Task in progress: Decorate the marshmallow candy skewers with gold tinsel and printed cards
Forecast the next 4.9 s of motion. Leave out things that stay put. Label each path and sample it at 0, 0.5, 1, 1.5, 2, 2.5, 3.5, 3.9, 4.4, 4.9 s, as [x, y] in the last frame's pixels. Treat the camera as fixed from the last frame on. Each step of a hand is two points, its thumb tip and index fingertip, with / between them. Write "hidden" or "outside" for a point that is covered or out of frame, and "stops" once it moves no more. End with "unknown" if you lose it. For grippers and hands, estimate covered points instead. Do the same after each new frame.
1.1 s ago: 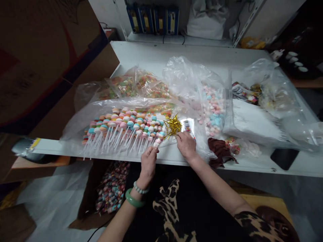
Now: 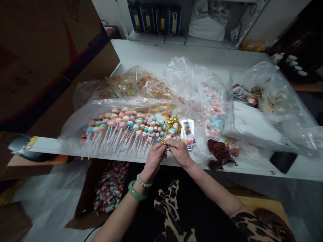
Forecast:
wrapped pastel marshmallow skewer: [171, 132] [170, 132] [175, 178] [170, 141] [159, 173] hidden hidden hidden hidden hidden
marshmallow skewer with blue top: hidden hidden hidden hidden hidden hidden hidden [159, 130] [159, 132] [150, 136]
clear printed candy wrapper: [187, 132] [187, 132] [187, 132] [187, 132] [187, 132] [186, 131] [177, 140] [137, 154] [129, 156] [148, 148]
gold twist tie: [165, 143] [165, 144] [162, 167] [166, 152] [158, 173] hidden hidden hidden hidden hidden
left hand: [169, 144]/[166, 151] [166, 142]/[162, 151] [165, 167]/[159, 171] [165, 155]/[168, 157] [159, 177]/[158, 179] [122, 182]/[123, 181] [181, 149]/[182, 149] [142, 151]/[142, 153] [133, 153]/[133, 150] [161, 143]/[159, 143]
right hand: [168, 145]/[161, 144] [166, 146]/[166, 141] [164, 171]/[162, 173] [166, 151]/[168, 161] [157, 172]/[159, 176] [182, 144]/[181, 141] [185, 140]/[184, 144] [153, 139]/[155, 145] [155, 144]/[158, 147] [161, 153]/[163, 157]

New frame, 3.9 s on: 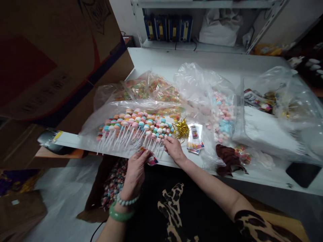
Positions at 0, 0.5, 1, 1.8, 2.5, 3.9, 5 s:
marshmallow skewer with blue top: [168, 132] [167, 134] [160, 137] [165, 131] [179, 141] [166, 145] [174, 145]
clear printed candy wrapper: [147, 153] [141, 154] [157, 148] [163, 140] [152, 134] [154, 133] [158, 133]
left hand: [152, 151]/[151, 153] [144, 151]/[143, 150] [170, 144]/[168, 144] [171, 139]/[169, 144] [153, 133]/[153, 133] [164, 139]/[162, 138] [171, 142]/[170, 140]
right hand: [161, 140]/[163, 147] [163, 146]/[166, 149] [170, 153]/[171, 157] [174, 143]/[175, 146] [191, 153]/[191, 157] [177, 156]/[177, 159] [173, 147]/[173, 149]

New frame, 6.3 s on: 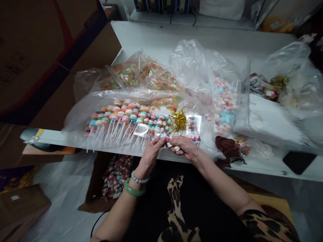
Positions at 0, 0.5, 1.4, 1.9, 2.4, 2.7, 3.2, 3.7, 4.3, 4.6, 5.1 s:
marshmallow skewer with blue top: [173, 146] [167, 141] [168, 140] [165, 138] [165, 138] [166, 138] [164, 135] [164, 134] [163, 137] stops
left hand: [167, 138]/[168, 138] [160, 130]/[161, 130] [162, 132]/[169, 132] [159, 130]/[165, 132] [159, 132]/[161, 135] [163, 134]/[164, 135] [161, 132]/[162, 132] [165, 134]/[166, 134] [160, 128]/[162, 128] [156, 124]/[158, 127] [161, 129]/[162, 129]
right hand: [168, 142]/[169, 144] [164, 144]/[166, 138] [167, 137]/[170, 138] [163, 140]/[166, 136] [165, 139]/[163, 140] [167, 139]/[164, 141] [168, 139]/[164, 135] [169, 137]/[166, 138] [165, 137]/[165, 141] [166, 142]/[163, 133] [167, 138]/[164, 138]

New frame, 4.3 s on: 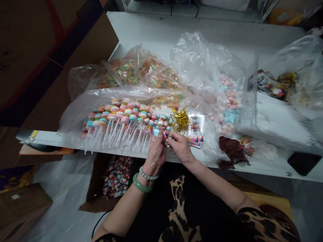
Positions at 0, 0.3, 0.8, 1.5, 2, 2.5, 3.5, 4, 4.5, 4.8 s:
marshmallow skewer with blue top: [165, 138] [165, 140] [164, 138] [163, 137] [162, 133] [162, 131] [161, 131] [155, 129] [158, 130] [159, 128]
clear printed candy wrapper: [153, 131] [149, 130] [152, 131] [153, 130] [153, 127] [156, 128] [155, 129] [153, 128] [153, 126] [154, 123]
left hand: [162, 130]/[163, 130] [158, 125]/[160, 128] [163, 131]/[164, 131] [165, 130]/[166, 131] [162, 129]/[166, 129] [165, 130]/[169, 129] [165, 127]/[166, 128] [160, 128]/[165, 129] [161, 130]/[167, 134] [167, 132]/[168, 135]
right hand: [166, 139]/[167, 143] [167, 144]/[164, 134] [169, 140]/[166, 140] [167, 137]/[170, 139] [169, 142]/[165, 142] [169, 136]/[170, 137] [170, 139]/[168, 141] [169, 140]/[166, 144] [169, 141]/[168, 145] [171, 140]/[169, 143]

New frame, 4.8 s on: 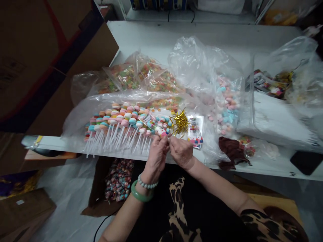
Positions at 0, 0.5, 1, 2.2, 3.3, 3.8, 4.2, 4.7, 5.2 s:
marshmallow skewer with blue top: [158, 130] [160, 131] [168, 126] [171, 133] [163, 131] [161, 151] [161, 158] [165, 163] [156, 156]
clear printed candy wrapper: [153, 126] [157, 129] [166, 123] [170, 131] [161, 127] [160, 147] [159, 155] [165, 163] [156, 154]
left hand: [166, 134]/[167, 136] [167, 135]/[168, 138] [177, 137]/[177, 140] [178, 138]/[175, 146] [172, 140]/[169, 145] [172, 175]/[174, 178] [171, 185]/[178, 175] [177, 168]/[177, 157] [163, 167]/[163, 171]
right hand: [170, 142]/[169, 144] [171, 141]/[168, 143] [179, 144]/[178, 148] [183, 150]/[179, 152] [171, 152]/[170, 149] [171, 165]/[173, 157] [176, 166]/[175, 164] [176, 166]/[172, 166] [232, 154]/[231, 152]

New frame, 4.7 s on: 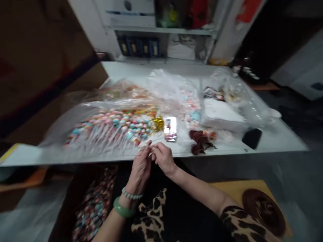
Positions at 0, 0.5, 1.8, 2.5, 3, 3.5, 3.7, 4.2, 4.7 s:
marshmallow skewer with blue top: [143, 145] [135, 140] [151, 139] [153, 187] [142, 137] [141, 163] [130, 165] hidden hidden
clear printed candy wrapper: [143, 145] [135, 139] [151, 137] [156, 192] [143, 134] [141, 163] [131, 164] hidden hidden
gold twist tie: hidden hidden [146, 148] [141, 176] [138, 149] [143, 161] [134, 165] hidden hidden
left hand: [152, 145]/[153, 142] [141, 148]/[141, 155] [150, 147]/[149, 156] [142, 177]/[137, 181] [136, 152]/[140, 151] [136, 167]/[142, 160] [120, 173]/[126, 162] [144, 155]/[142, 163] [164, 145]/[165, 142]
right hand: [152, 146]/[149, 148] [201, 142]/[201, 141] [152, 150]/[150, 151] [142, 179]/[146, 182] [138, 149]/[140, 154] [140, 162]/[142, 167] [151, 146]/[151, 150] [181, 129]/[179, 131] [182, 128]/[181, 127]

